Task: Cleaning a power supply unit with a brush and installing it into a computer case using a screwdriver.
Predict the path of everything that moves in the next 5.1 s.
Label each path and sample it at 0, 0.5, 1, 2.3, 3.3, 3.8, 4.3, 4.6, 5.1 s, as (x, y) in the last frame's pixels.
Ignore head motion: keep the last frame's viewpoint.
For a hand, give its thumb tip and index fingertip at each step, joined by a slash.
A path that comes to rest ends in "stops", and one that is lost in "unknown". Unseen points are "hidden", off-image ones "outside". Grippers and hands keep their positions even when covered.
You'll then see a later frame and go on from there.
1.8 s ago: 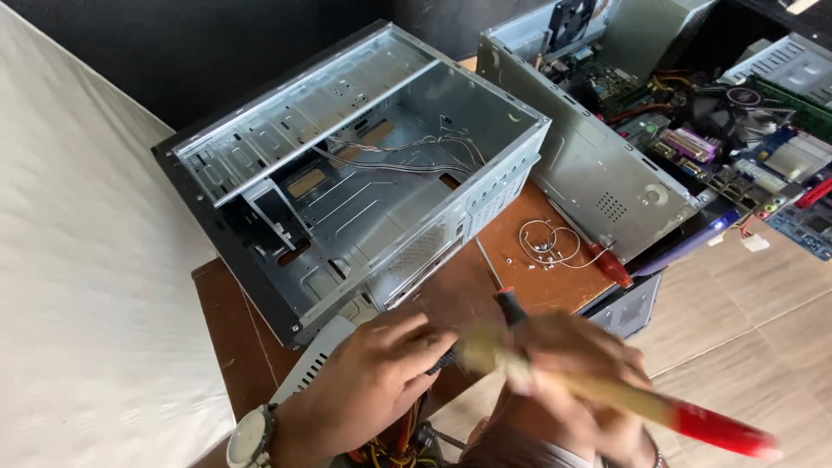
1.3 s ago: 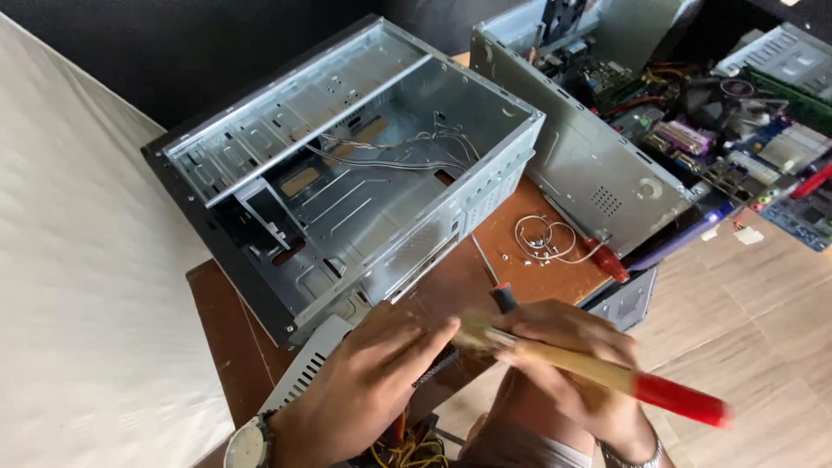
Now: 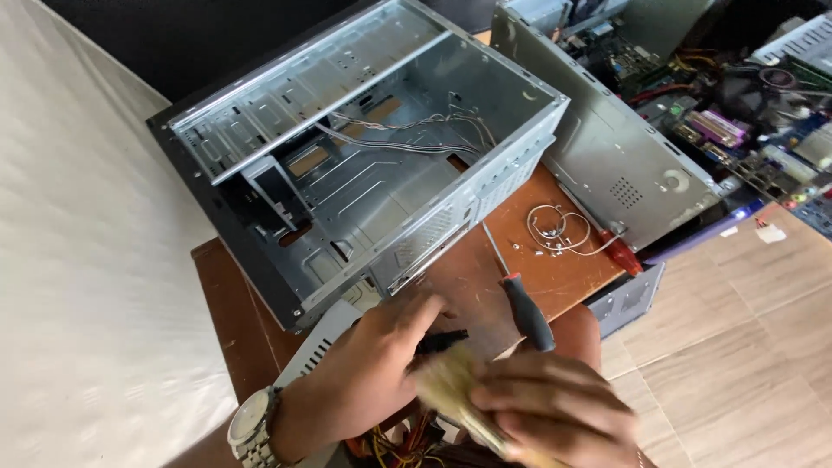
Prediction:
wooden paintbrush with red tip: (501, 438) (554, 414) (580, 371) (529, 453) (620, 418) (623, 369) (658, 356) (657, 367) (710, 360)
power supply cable bundle with black connectors: (406, 429) (401, 420) (412, 419) (418, 397) (476, 424) (506, 376) (509, 361) (508, 358) (500, 356)
left hand: (432, 371)/(449, 312) (438, 362)/(441, 311) (455, 359)/(453, 314) (441, 327)/(431, 280) (582, 387)/(574, 360) (552, 333)/(580, 304) (544, 331)/(523, 296) (544, 324)/(533, 312) (525, 324)/(537, 276)
right hand: (538, 463)/(499, 429) (512, 400)/(524, 379) (520, 344)/(526, 321) (497, 457)/(478, 439) (544, 400)/(540, 375) (539, 341)/(538, 309) (550, 302)/(566, 293) (587, 317)/(571, 300) (668, 407)/(609, 311)

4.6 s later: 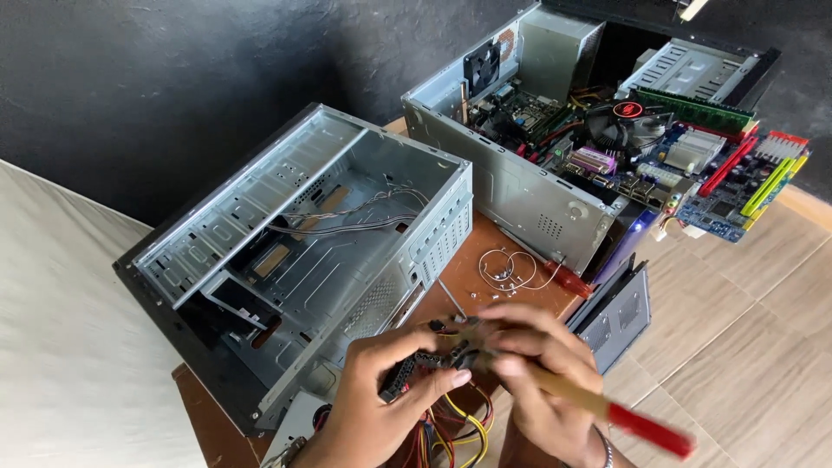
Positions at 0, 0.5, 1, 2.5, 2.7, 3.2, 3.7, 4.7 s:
wooden paintbrush with red tip: (572, 393) (608, 377) (585, 392) (612, 375) (587, 361) (600, 398) (550, 432) (630, 341)
power supply cable bundle with black connectors: (442, 416) (444, 414) (443, 422) (454, 418) (448, 413) (444, 420) (434, 433) (433, 408)
left hand: (468, 375)/(459, 364) (461, 377)/(464, 328) (476, 398)/(487, 372) (446, 400)/(480, 382) (441, 390)/(471, 371) (426, 391)/(446, 389) (476, 382)/(472, 387) (456, 390)/(457, 366)
right hand: (500, 360)/(491, 345) (575, 433)/(525, 348) (535, 388)/(501, 361) (543, 384)/(533, 353) (526, 355)/(509, 333) (547, 393)/(510, 366) (494, 432)/(497, 413) (559, 351)/(580, 357)

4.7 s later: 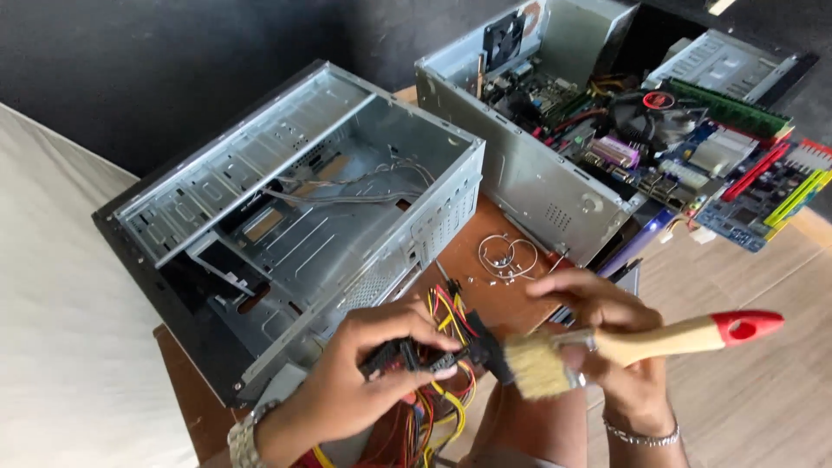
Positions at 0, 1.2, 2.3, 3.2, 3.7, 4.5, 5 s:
wooden paintbrush with red tip: (640, 346) (609, 389) (562, 362) (583, 322) (499, 423) (490, 386) (519, 382)
power supply cable bundle with black connectors: (426, 396) (421, 397) (406, 390) (381, 401) (373, 367) (377, 373) (407, 398)
left hand: (452, 379)/(456, 355) (441, 346)/(447, 303) (428, 349)/(431, 329) (385, 361)/(392, 347) (366, 307)/(376, 298) (393, 323)/(367, 293) (455, 368)/(457, 341)
right hand: (564, 349)/(582, 356) (604, 389)/(521, 310) (460, 340)/(465, 332) (518, 291)/(484, 297) (403, 432)/(417, 357) (434, 398)/(430, 376) (450, 343)/(445, 327)

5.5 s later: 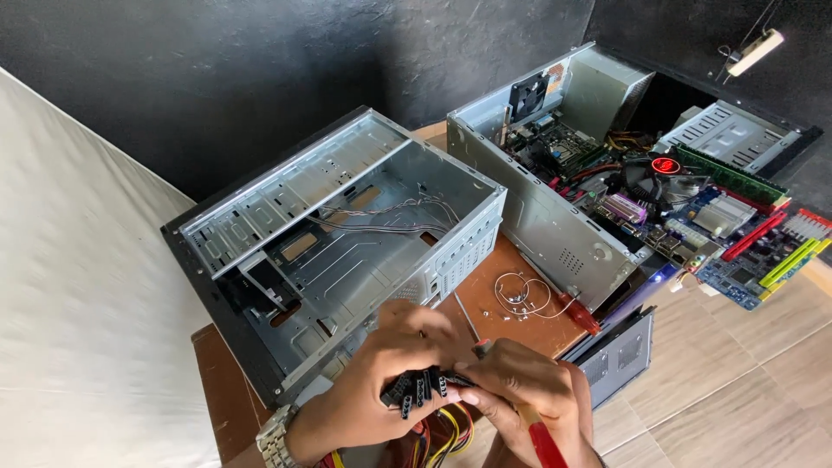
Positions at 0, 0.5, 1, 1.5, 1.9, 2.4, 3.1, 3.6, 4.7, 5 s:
wooden paintbrush with red tip: (530, 419) (639, 422) (586, 396) (545, 400) (550, 407) (551, 425) (590, 424) (595, 445) (589, 418) (590, 399)
power supply cable bundle with black connectors: (432, 419) (429, 414) (426, 417) (437, 418) (439, 419) (435, 421) (429, 432) (422, 435) (422, 455) (430, 455)
left hand: (464, 391)/(466, 369) (463, 380)/(430, 381) (439, 376)/(447, 379) (476, 397)/(464, 353) (479, 401)/(474, 391) (477, 405)/(480, 384) (461, 398)/(441, 399) (453, 380)/(448, 391) (458, 389)/(460, 394) (457, 392)/(459, 391)
right hand: (459, 392)/(448, 369) (592, 447)/(560, 369) (522, 369)/(497, 356) (472, 374)/(478, 354) (472, 391)/(480, 381) (472, 403)/(474, 394) (503, 425)/(503, 400) (519, 467)/(510, 406) outside/(529, 435) (521, 403)/(517, 375)

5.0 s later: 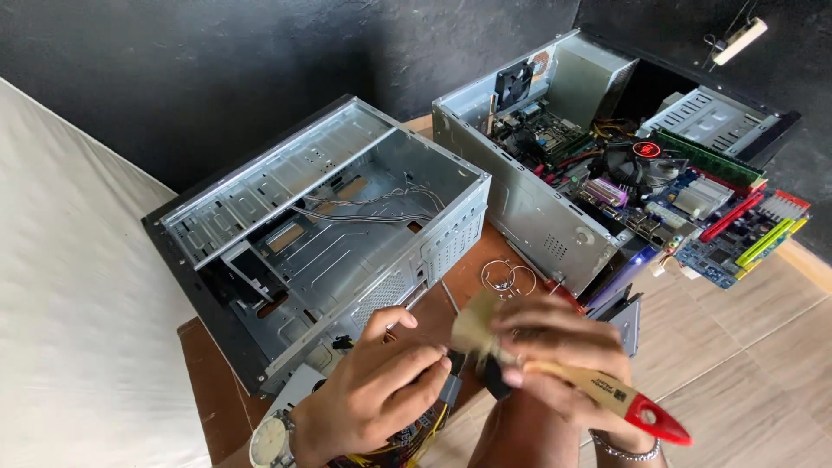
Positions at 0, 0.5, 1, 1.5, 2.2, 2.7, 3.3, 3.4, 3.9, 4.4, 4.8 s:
wooden paintbrush with red tip: (569, 374) (576, 381) (577, 391) (567, 381) (533, 417) (532, 427) (521, 426) (493, 453) (518, 438) outside outside
power supply cable bundle with black connectors: (412, 432) (417, 433) (414, 430) (414, 425) (407, 419) (404, 424) (404, 426) (403, 416) (397, 427) (375, 398) (367, 391)
left hand: (440, 371)/(442, 370) (443, 375)/(449, 370) (441, 366)/(451, 362) (424, 364)/(450, 358) (449, 357)/(447, 358) (414, 366)/(444, 342) (436, 358)/(433, 350) (410, 367)/(426, 349) (446, 362)/(434, 350) (406, 308)/(400, 300) (382, 286)/(371, 283)
right hand: (502, 381)/(499, 354) (538, 395)/(507, 364) (626, 440)/(512, 380) (507, 387)/(503, 367) (495, 415)/(499, 380) (500, 414)/(493, 390) (463, 412)/(470, 400) (450, 440)/(464, 419) (472, 423)/(471, 415) (517, 399)/(472, 391) outside

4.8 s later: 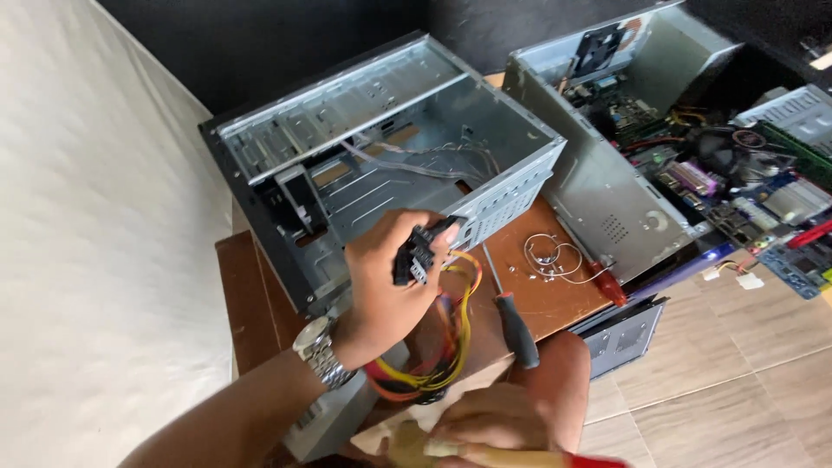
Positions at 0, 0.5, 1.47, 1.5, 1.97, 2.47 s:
wooden paintbrush with red tip: (494, 455) (541, 437) (566, 271) (565, 271) (557, 268) (557, 268)
power supply cable bundle with black connectors: (422, 331) (432, 332) (437, 314) (437, 314) (425, 333) (498, 362)
left hand: (453, 231)/(442, 226) (458, 237)/(443, 231) (445, 231)/(431, 226) (444, 231)/(430, 224) (459, 262)/(449, 249) (510, 404)/(531, 281)
right hand: (436, 442)/(451, 422) (481, 456)/(487, 417) (580, 271)/(551, 250) (579, 271)/(552, 250) (516, 363)/(498, 306) (442, 464)/(445, 445)

